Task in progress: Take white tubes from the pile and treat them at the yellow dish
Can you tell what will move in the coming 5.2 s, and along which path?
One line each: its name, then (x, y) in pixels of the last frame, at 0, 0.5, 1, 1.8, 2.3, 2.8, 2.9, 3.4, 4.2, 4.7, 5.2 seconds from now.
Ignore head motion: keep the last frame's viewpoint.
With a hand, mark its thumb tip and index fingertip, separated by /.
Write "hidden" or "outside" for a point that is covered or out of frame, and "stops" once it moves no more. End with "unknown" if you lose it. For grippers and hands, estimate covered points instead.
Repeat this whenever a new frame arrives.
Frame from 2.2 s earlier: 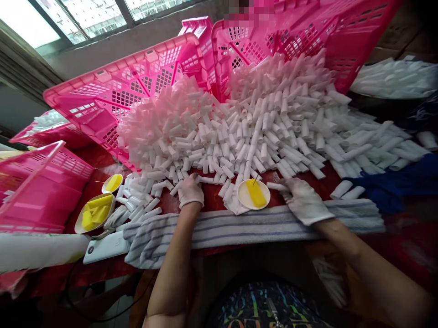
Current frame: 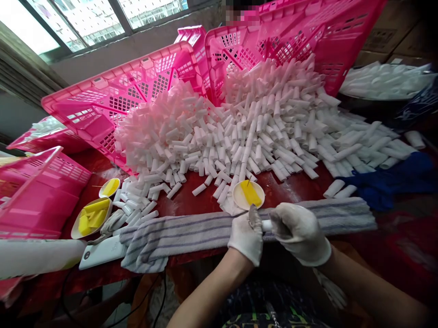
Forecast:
white tube: (333, 189) (333, 189) (301, 191) (256, 195) (257, 201) (260, 206) (268, 214) hidden hidden hidden hidden
white tube: hidden hidden (216, 190) (229, 192) (231, 200) (240, 211) (250, 217) hidden hidden hidden hidden
white tube: hidden hidden hidden hidden hidden hidden hidden hidden (276, 183) (256, 191) (255, 195)
white tube: hidden hidden hidden hidden hidden hidden hidden hidden (213, 193) (223, 200) (221, 205)
left hand: (262, 207)/(262, 226) (208, 191)/(203, 183) (218, 188)/(213, 184) (235, 192)/(229, 188) (237, 200)/(233, 197) (253, 215)/(244, 208) (259, 216)/(254, 219) (238, 202)/(239, 196) (218, 195)/(212, 188) (225, 203)/(223, 195) (209, 178)/(206, 176)

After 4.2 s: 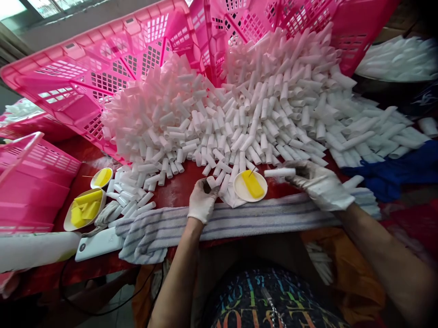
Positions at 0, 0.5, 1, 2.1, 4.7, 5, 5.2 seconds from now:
white tube: (279, 172) (257, 181) (257, 185) (269, 189) hidden hidden hidden
white tube: (211, 183) (222, 190) (221, 196) stops
white tube: hidden hidden (208, 161) (226, 180) hidden hidden hidden
white tube: hidden hidden hidden hidden hidden (279, 180) (258, 177)
left hand: (217, 185)/(211, 178) (225, 194)/(223, 186) (207, 168)/(204, 165) (229, 184)/(226, 172) (202, 179)/(203, 175) (203, 176)/(201, 173) (212, 176)/(209, 175)
right hand: (283, 174)/(282, 165) (262, 183)/(261, 176) (264, 185)/(259, 180) (277, 182)/(274, 181) unknown

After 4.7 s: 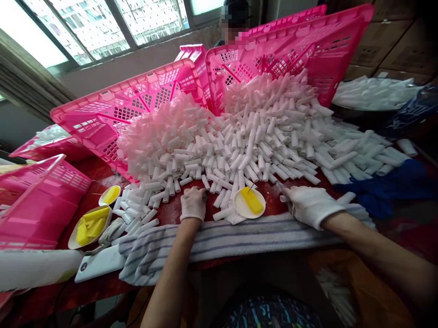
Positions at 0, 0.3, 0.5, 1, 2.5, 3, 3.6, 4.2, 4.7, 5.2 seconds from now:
white tube: (223, 214) (223, 214) (223, 214) (223, 214) (223, 214) (223, 214) (255, 198) (259, 198) (260, 204) (269, 211)
white tube: hidden (276, 197) (257, 193) (256, 203) (282, 238) hidden hidden hidden hidden hidden
white tube: hidden (204, 195) (209, 196) (222, 204) hidden hidden hidden hidden hidden hidden
white tube: hidden hidden hidden hidden hidden hidden (199, 192) (210, 195) (224, 207) (236, 216)
left hand: (204, 196)/(205, 192) (206, 193)/(204, 190) (213, 193)/(211, 191) (225, 206)/(224, 198) (279, 222)/(282, 243) (202, 178)/(200, 178) (199, 195)/(200, 189) (211, 199)/(209, 189) (228, 207)/(228, 204) (245, 218)/(236, 211)

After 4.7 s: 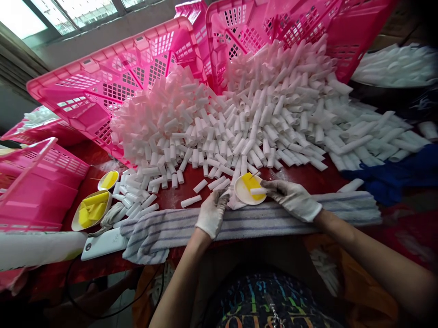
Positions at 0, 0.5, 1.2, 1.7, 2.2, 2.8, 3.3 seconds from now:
white tube: (261, 191) (270, 198) (298, 228) hidden hidden hidden hidden
white tube: (224, 194) (237, 203) hidden hidden hidden hidden hidden
white tube: (191, 201) (191, 201) (191, 201) hidden hidden (259, 180) hidden
left hand: (229, 194)/(229, 190) (246, 205)/(236, 198) (293, 220)/(293, 231) unknown
right hand: (265, 192)/(261, 185) (270, 202)/(269, 195) (302, 213)/(303, 226) unknown

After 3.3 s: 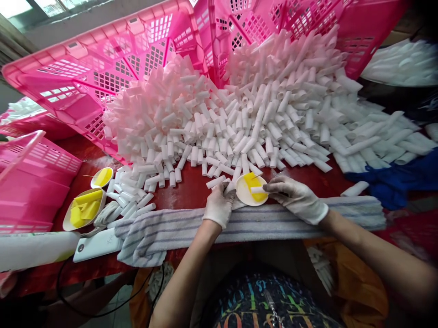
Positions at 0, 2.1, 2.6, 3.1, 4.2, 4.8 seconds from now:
white tube: hidden hidden hidden (280, 173) (263, 191) (271, 199)
left hand: (233, 190)/(230, 182) (251, 188)/(250, 186) (186, 163)/(179, 154) (198, 179)/(192, 163) (197, 191)/(203, 185) (201, 187)/(200, 181)

